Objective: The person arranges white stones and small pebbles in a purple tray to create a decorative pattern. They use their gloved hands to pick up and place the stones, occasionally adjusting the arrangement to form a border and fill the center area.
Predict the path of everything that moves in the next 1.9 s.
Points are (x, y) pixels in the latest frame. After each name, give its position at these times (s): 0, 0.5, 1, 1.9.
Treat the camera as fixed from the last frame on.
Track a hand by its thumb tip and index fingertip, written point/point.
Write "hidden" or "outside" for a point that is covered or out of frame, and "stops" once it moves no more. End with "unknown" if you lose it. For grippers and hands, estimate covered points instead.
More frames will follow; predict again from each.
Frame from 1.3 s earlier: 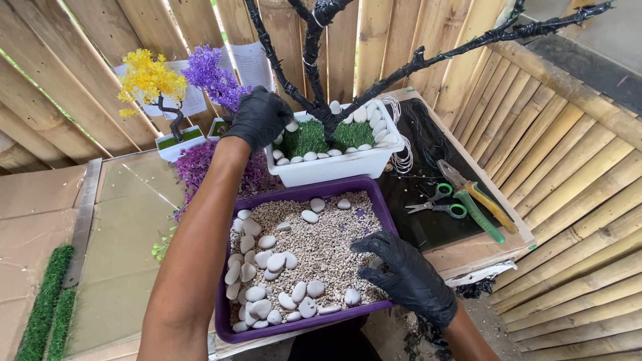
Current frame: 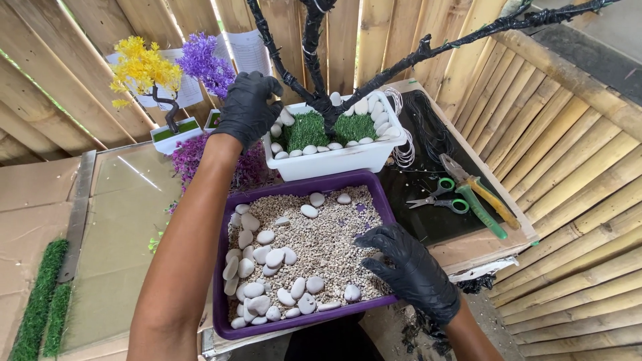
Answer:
flat white oval stone: (309, 211) hidden hidden (302, 114)
left hand: (274, 103)/(280, 95) (309, 209)/(312, 207) (301, 211)/(304, 213) (299, 109)/(304, 103)
right hand: (363, 260)/(355, 239) (367, 269)/(372, 264) (364, 278)/(367, 275) (363, 276)/(366, 274)

